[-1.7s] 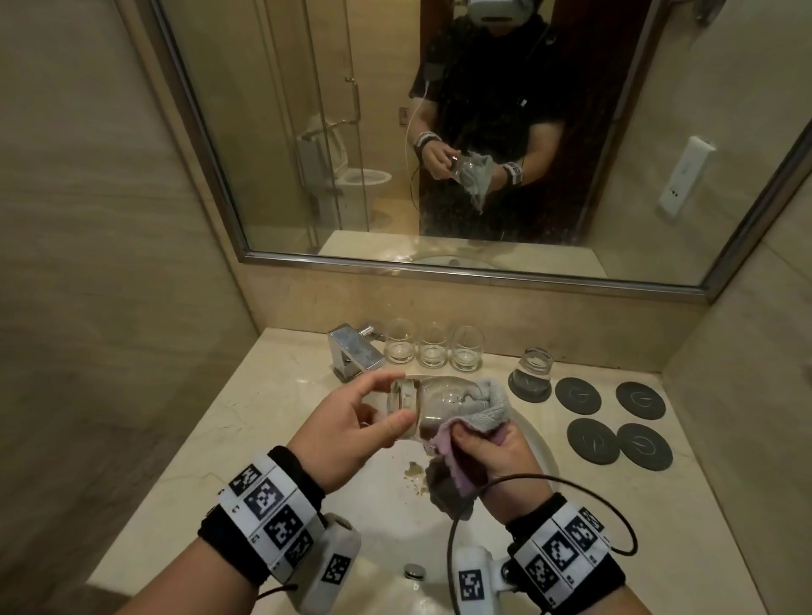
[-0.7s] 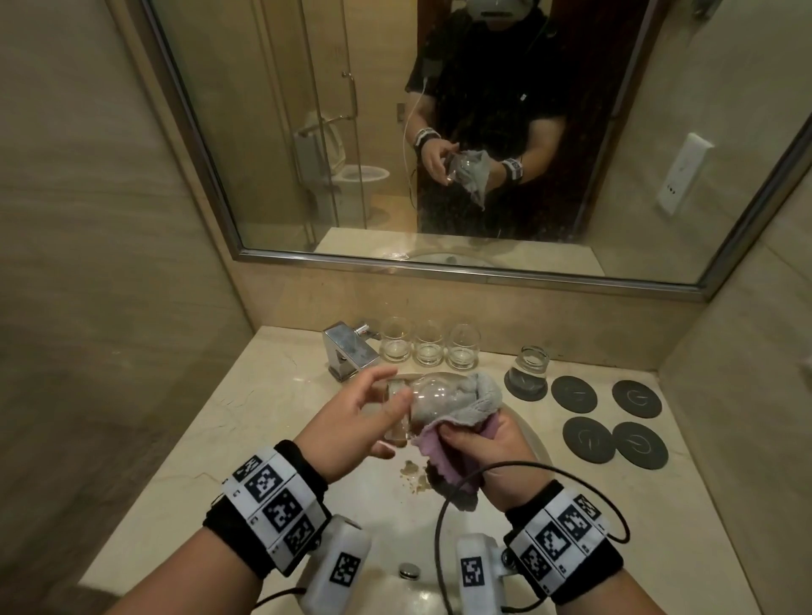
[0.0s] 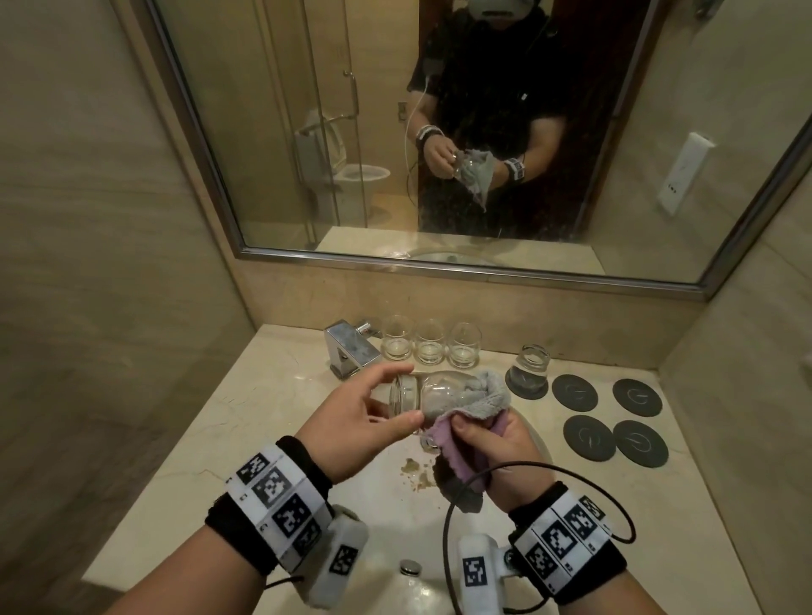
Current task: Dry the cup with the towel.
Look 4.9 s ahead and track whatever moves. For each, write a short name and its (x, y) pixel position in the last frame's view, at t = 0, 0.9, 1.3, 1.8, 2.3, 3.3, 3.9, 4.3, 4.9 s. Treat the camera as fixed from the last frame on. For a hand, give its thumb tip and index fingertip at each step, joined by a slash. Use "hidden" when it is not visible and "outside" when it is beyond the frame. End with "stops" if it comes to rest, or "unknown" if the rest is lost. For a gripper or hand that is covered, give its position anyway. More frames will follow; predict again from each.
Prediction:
left hand: (430, 412)/(420, 366) (432, 396)/(421, 358) (434, 408)/(422, 360) (416, 378)/(412, 369) (426, 414)/(421, 364) (418, 373)/(418, 375) (433, 427)/(424, 368) (436, 424)/(425, 365) (428, 391)/(420, 364)
right hand: (459, 431)/(436, 407) (465, 427)/(447, 399) (455, 420)/(446, 398) (446, 410)/(436, 394) (450, 411)/(441, 394) (465, 424)/(449, 392) (448, 414)/(445, 396) (457, 423)/(443, 396) (446, 429)/(439, 399)

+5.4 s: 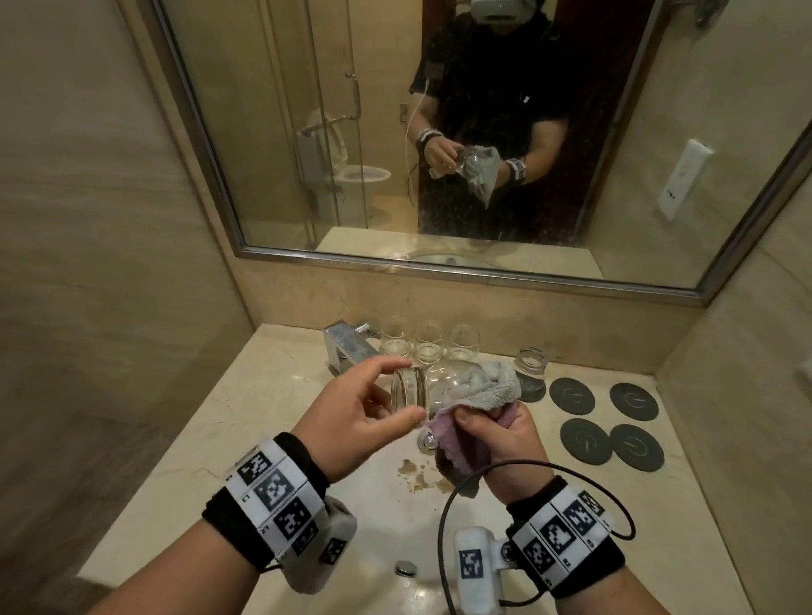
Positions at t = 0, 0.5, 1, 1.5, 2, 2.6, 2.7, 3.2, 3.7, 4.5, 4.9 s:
clear glass cup: (439, 387) (445, 387) (445, 387) (442, 396) (447, 399) (450, 400) (448, 403) (448, 410) (453, 407) (452, 403) (452, 400)
grey and purple towel: (475, 415) (479, 411) (482, 413) (476, 422) (481, 428) (483, 429) (482, 431) (480, 439) (486, 431) (486, 428) (487, 424)
left hand: (424, 406)/(417, 363) (435, 416)/(419, 355) (432, 380)/(421, 355) (416, 379)/(417, 385) (433, 400)/(424, 377) (434, 396)/(425, 374) (426, 401)/(424, 381) (436, 424)/(434, 385) (427, 403)/(427, 388) (442, 438)/(441, 376) (446, 439)/(439, 375)
right hand: (458, 423)/(446, 389) (468, 420)/(452, 393) (465, 414)/(453, 384) (461, 427)/(447, 398) (470, 437)/(454, 413) (471, 437)/(457, 412) (470, 438)/(455, 414) (453, 449)/(440, 440) (451, 444)/(441, 420) (459, 432)/(451, 421) (467, 423)/(457, 405)

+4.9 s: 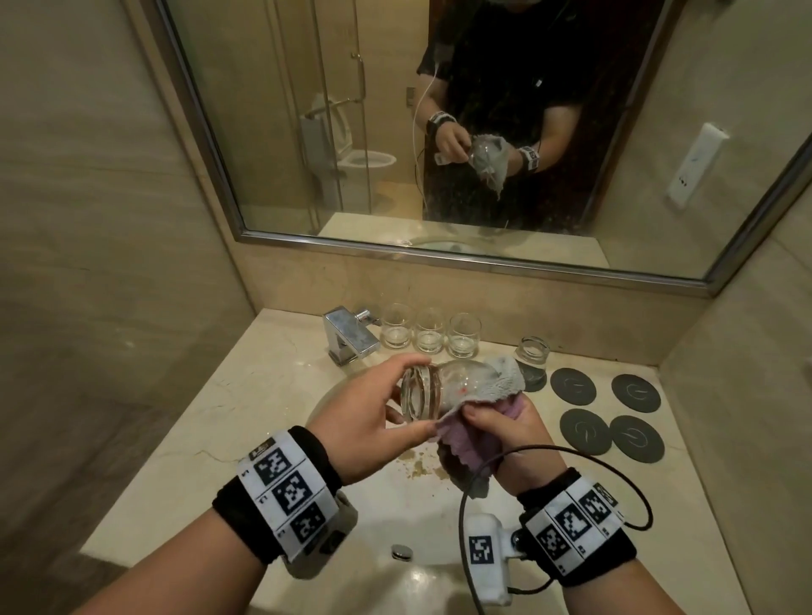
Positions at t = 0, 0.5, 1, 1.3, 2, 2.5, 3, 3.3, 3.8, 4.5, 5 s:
grey and purple towel: (482, 412) (471, 414) (474, 414) (479, 414) (474, 421) (477, 417) (480, 411) (481, 408) (486, 406) (492, 394) (490, 395)
left hand: (440, 427)/(435, 363) (430, 422)/(430, 365) (429, 384)/(420, 363) (442, 402)/(433, 354) (443, 403)/(428, 372) (442, 407)/(428, 355) (430, 382)/(426, 358) (437, 380)/(430, 352) (432, 406)/(427, 354) (431, 386)/(424, 357) (421, 368)/(417, 356)
right hand: (462, 412)/(453, 393) (447, 417)/(438, 398) (443, 415)/(434, 407) (451, 412)/(444, 399) (453, 410)/(444, 385) (457, 411)/(449, 390) (452, 423)/(443, 390) (455, 418)/(440, 384) (460, 413)/(450, 382) (457, 415)/(456, 375) (455, 409)/(448, 392)

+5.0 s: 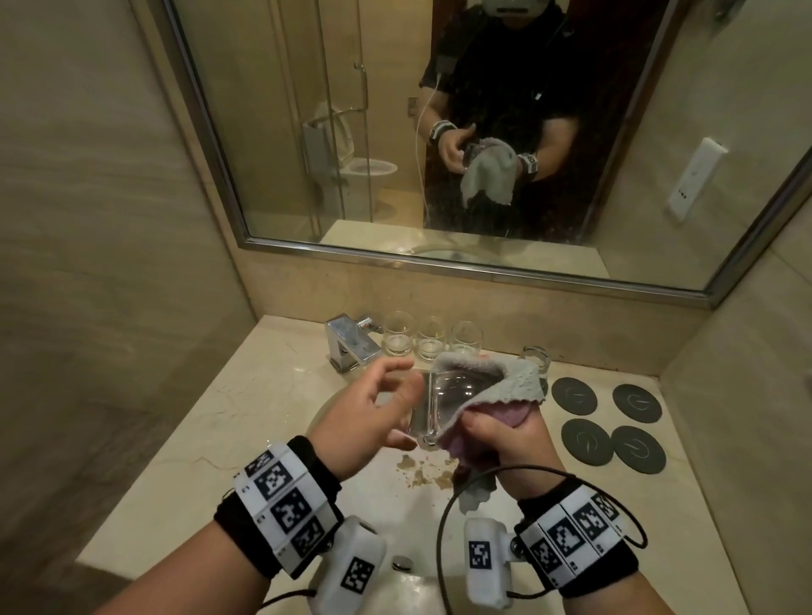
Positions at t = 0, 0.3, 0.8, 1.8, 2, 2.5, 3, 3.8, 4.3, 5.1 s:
clear glass cup: (452, 397) (451, 394) (452, 401) (451, 408) (452, 409) (449, 410) (442, 412) (442, 414) (439, 406) (436, 406)
grey and purple towel: (496, 406) (496, 405) (493, 411) (495, 416) (493, 415) (490, 414) (483, 417) (477, 420) (473, 414) (470, 413)
left hand: (427, 378)/(422, 365) (443, 425)/(434, 375) (448, 418)/(433, 366) (434, 382)/(433, 384) (448, 422)/(440, 374) (438, 401)/(424, 367) (426, 389)/(421, 393) (432, 393)/(421, 385) (441, 411)/(430, 372) (447, 425)/(438, 375)
right hand: (461, 419)/(453, 401) (473, 413)/(461, 401) (467, 411)/(458, 393) (459, 424)/(451, 417) (472, 405)/(453, 391) (467, 407)/(450, 386) (450, 418)/(443, 396) (458, 405)/(442, 395) (462, 384)/(446, 382) (457, 384)/(444, 378)

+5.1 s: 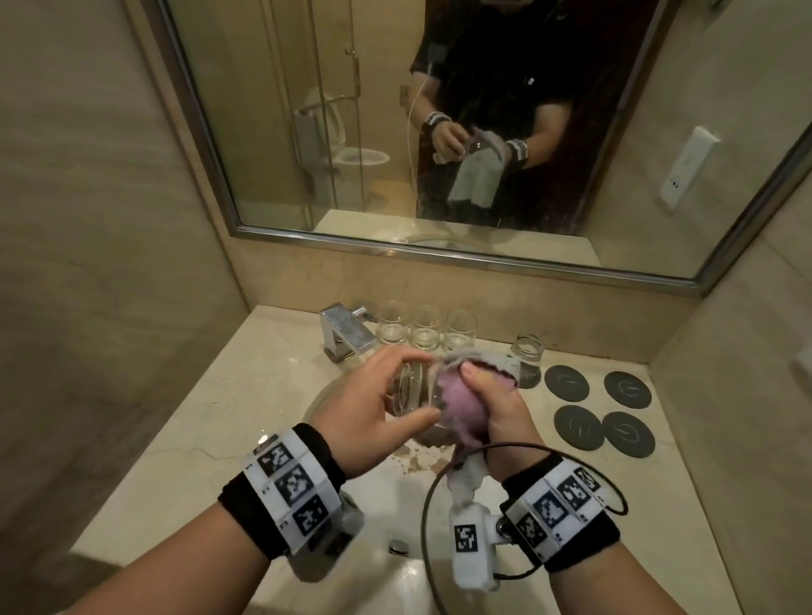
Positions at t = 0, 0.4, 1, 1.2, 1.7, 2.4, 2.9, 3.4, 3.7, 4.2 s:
clear glass cup: (434, 391) (432, 390) (442, 394) (438, 391) (440, 387) (433, 389) (427, 398) (452, 388) (448, 382) (447, 381)
grey and purple towel: (468, 398) (468, 400) (478, 402) (474, 402) (476, 397) (472, 393) (469, 420) (471, 417) (483, 408) (485, 394)
left hand: (445, 409)/(436, 361) (438, 406)/(432, 356) (423, 365)/(420, 361) (437, 410)/(431, 360) (440, 399)/(427, 345) (441, 404)/(433, 360) (435, 419)/(430, 365) (421, 368)/(404, 360) (418, 376)/(424, 396) (433, 369)/(432, 393)
right hand: (455, 369)/(442, 364) (456, 372)/(443, 367) (460, 382)/(448, 365) (465, 380)/(451, 369) (462, 372)/(451, 371) (459, 364)/(441, 365) (435, 434)/(424, 401) (422, 430)/(427, 400) (428, 418)/(426, 391) (446, 395)/(447, 389)

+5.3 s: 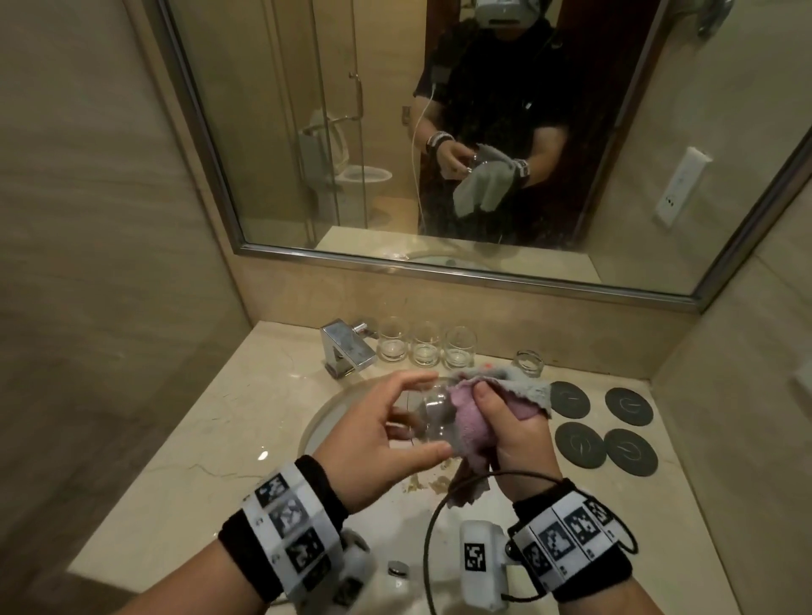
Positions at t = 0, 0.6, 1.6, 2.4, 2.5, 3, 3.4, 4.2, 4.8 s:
left hand: (458, 448)/(442, 376) (454, 449)/(444, 376) (426, 398)/(419, 388) (429, 386)/(425, 380) (447, 417)/(432, 383) (446, 455)/(443, 379) (450, 459)/(442, 380) (452, 467)/(453, 378) (448, 410)/(430, 367)
right hand: (469, 393)/(463, 379) (466, 394)/(456, 390) (461, 385)/(460, 382) (472, 390)/(464, 381) (470, 392)/(462, 382) (474, 381)/(458, 384) (469, 391)/(453, 393) (475, 384)/(457, 391) (478, 380)/(468, 383)

